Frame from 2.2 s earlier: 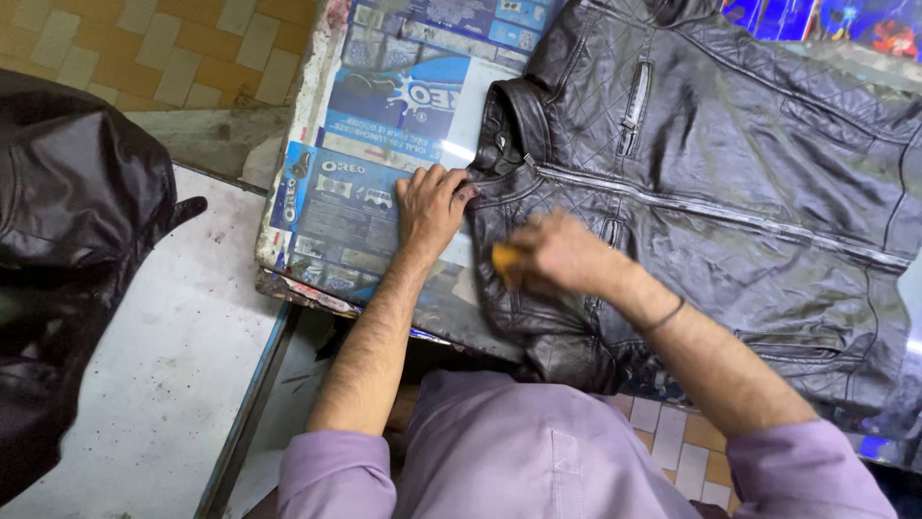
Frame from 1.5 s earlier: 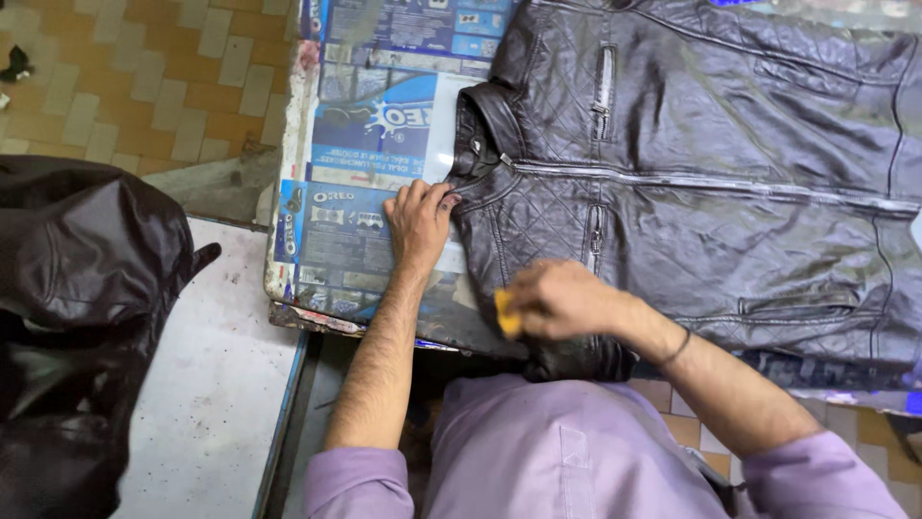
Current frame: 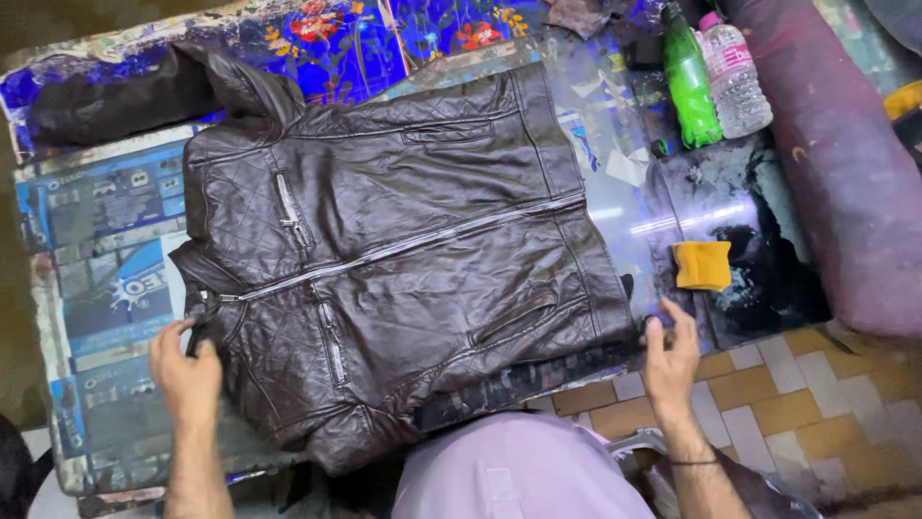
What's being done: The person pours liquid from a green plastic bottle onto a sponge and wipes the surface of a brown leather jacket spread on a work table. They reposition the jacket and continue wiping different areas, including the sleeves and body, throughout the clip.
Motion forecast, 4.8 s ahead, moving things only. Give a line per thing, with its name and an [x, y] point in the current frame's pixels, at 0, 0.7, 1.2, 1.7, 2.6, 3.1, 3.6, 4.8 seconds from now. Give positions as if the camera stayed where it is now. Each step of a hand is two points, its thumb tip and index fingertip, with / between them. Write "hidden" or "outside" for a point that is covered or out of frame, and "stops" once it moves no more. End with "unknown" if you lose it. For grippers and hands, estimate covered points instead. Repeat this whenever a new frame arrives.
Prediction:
yellow sponge: [702, 265] [637, 225] [355, 224] [398, 260] [392, 349] [417, 376] [391, 359] [538, 212]
left hand: [209, 331]/[194, 310] [328, 198]/[322, 173] [314, 176]/[321, 157] [316, 174]/[319, 151] [322, 178]/[323, 155] [324, 178]/[324, 153] [368, 415]/[345, 352] [358, 407]/[338, 355]
right hand: [653, 316]/[667, 295] [621, 238]/[634, 218] [377, 262]/[358, 254] [416, 293]/[400, 279] [420, 366]/[402, 350] [436, 399]/[427, 383] [417, 381]/[397, 365] [534, 236]/[530, 222]

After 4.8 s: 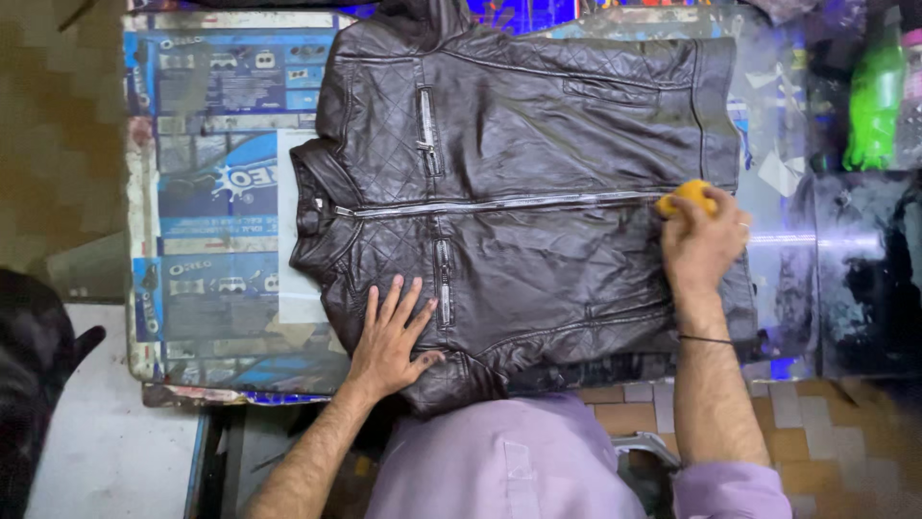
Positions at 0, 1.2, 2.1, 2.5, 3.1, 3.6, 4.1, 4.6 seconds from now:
brown leather jacket: [519, 205] [519, 205] [517, 214] [470, 143] [491, 150] [480, 128] stops
yellow sponge: [687, 199] [885, 280] [885, 280] [885, 280] [885, 280] [885, 280] [855, 291] [809, 294]
left hand: [445, 356]/[433, 299] [426, 240]/[416, 221] [404, 58]/[399, 47] outside [481, 196]/[494, 174] [570, 330]/[595, 288] [748, 251]/[779, 212] outside/[844, 61]
right hand: [662, 224]/[664, 208] [746, 325]/[745, 313] [715, 329]/[701, 326] [716, 258]/[729, 274] [697, 252]/[714, 262] [775, 271]/[819, 268] [823, 301]/[888, 292] [768, 300]/[840, 288]

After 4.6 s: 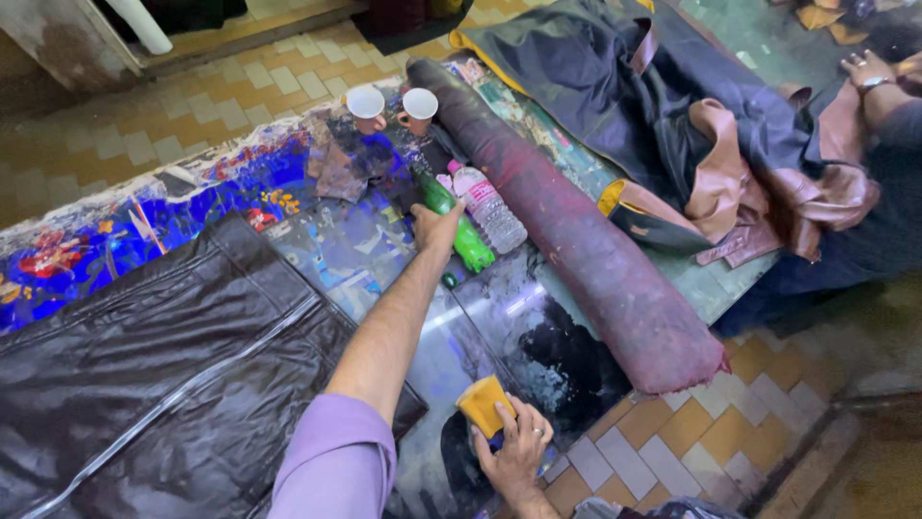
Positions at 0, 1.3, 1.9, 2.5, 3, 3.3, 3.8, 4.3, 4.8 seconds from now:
yellow sponge: [486, 404] [496, 403] [574, 375] stops
green plastic bottle: [457, 225] [400, 477] [450, 398] [464, 336] [451, 336] [449, 334] stops
left hand: [471, 193]/[420, 200] [413, 494]/[374, 448] [464, 404]/[436, 357] [480, 339]/[465, 300] [469, 341]/[457, 292] [467, 339]/[456, 292] stops
right hand: [470, 420]/[497, 389] [488, 422]/[493, 392] [558, 388]/[564, 366] [554, 385]/[560, 364] stops

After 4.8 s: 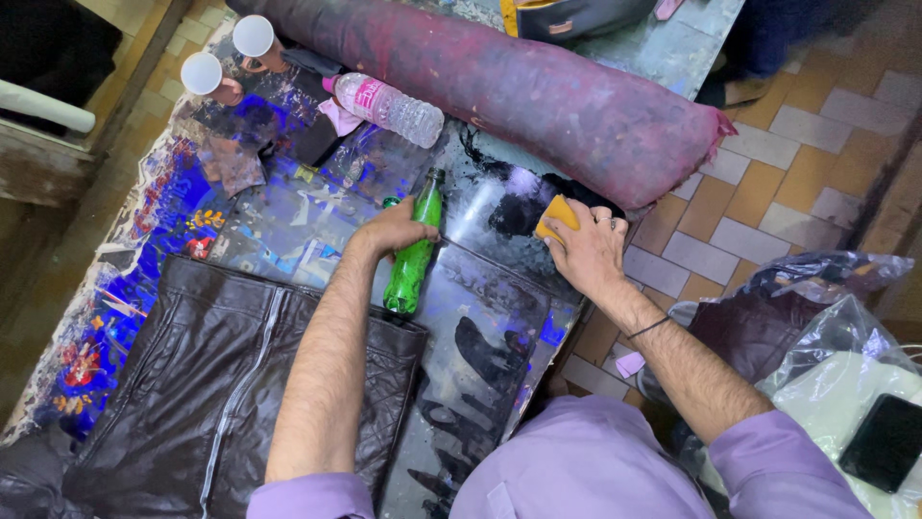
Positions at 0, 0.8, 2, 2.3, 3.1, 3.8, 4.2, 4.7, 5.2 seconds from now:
yellow sponge: [558, 219] [559, 217] [556, 216] [558, 216] [554, 204] [536, 236] [543, 306] [527, 284] [527, 223]
green plastic bottle: [415, 245] [416, 243] [416, 240] [415, 241] [416, 240] [356, 189] [353, 135] [371, 143] [368, 147]
left hand: [437, 236]/[417, 206] [437, 232]/[417, 205] [437, 232]/[416, 208] [437, 230]/[416, 209] [432, 235]/[417, 207] [362, 171]/[342, 150] [345, 93]/[285, 104] [359, 107]/[288, 148] [360, 114]/[281, 146]
right hand: [544, 240]/[541, 219] [542, 238]/[541, 218] [546, 240]/[545, 220] [545, 239]/[544, 220] [536, 213]/[540, 193] [552, 213]/[530, 210] [551, 290]/[533, 278] [531, 271]/[519, 255] [520, 225]/[521, 200]

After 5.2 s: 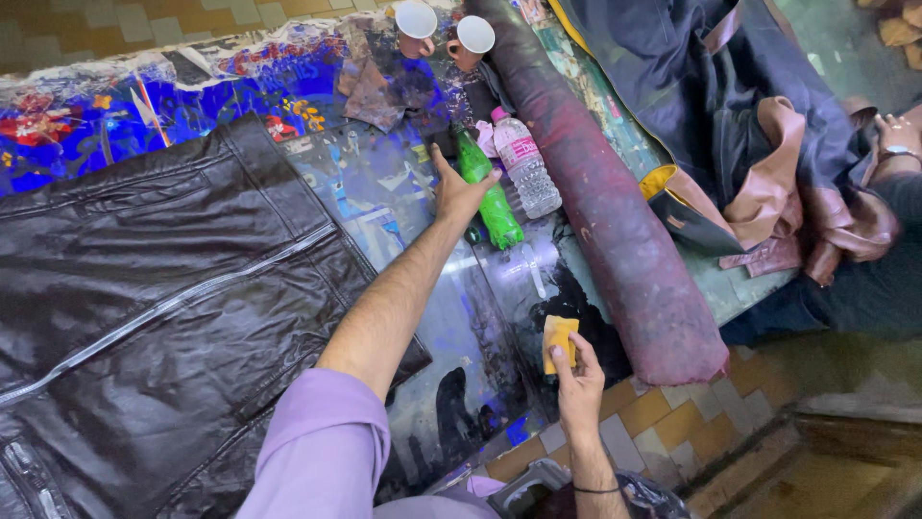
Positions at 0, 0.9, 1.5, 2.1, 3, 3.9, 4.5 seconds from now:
yellow sponge: [560, 343] [571, 332] [563, 335] [553, 346] [385, 354] [364, 376] [333, 406]
green plastic bottle: [487, 190] [479, 175] stops
left hand: [507, 167]/[422, 129] [504, 171]/[426, 129] [408, 402]/[396, 359] [359, 419]/[351, 379] [311, 433]/[285, 367] [318, 440]/[297, 373] [290, 459]/[267, 392]
right hand: [556, 341]/[566, 322] [561, 338]/[574, 323] [553, 345]/[561, 327] [560, 354]/[555, 341] [378, 384]/[361, 369] [380, 388]/[371, 374] [348, 411]/[337, 400]

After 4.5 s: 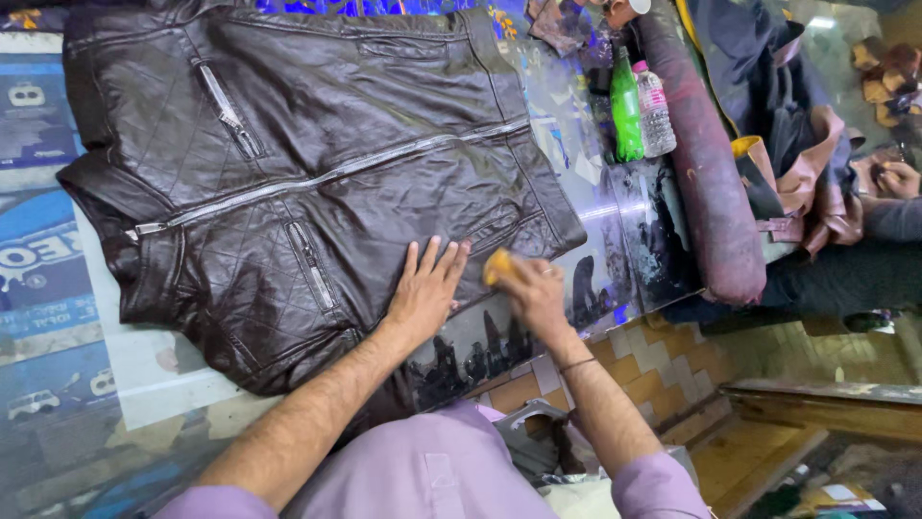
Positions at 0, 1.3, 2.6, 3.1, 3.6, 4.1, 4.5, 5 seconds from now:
yellow sponge: [498, 268] [428, 293] [454, 303] [551, 263] [492, 282] [428, 286] [379, 296] [434, 293]
left hand: [458, 305]/[460, 243] [426, 339]/[414, 256] [380, 355]/[382, 321] [379, 334]/[379, 296] [377, 340]/[369, 292] [364, 346]/[359, 276] [364, 349]/[350, 275] [368, 350]/[356, 284]
right hand: [510, 274]/[504, 264] [441, 302]/[435, 288] [459, 316]/[455, 300] [540, 275]/[539, 262] [467, 298]/[469, 284] [415, 319]/[406, 304] [387, 316]/[367, 307] [433, 315]/[428, 306]

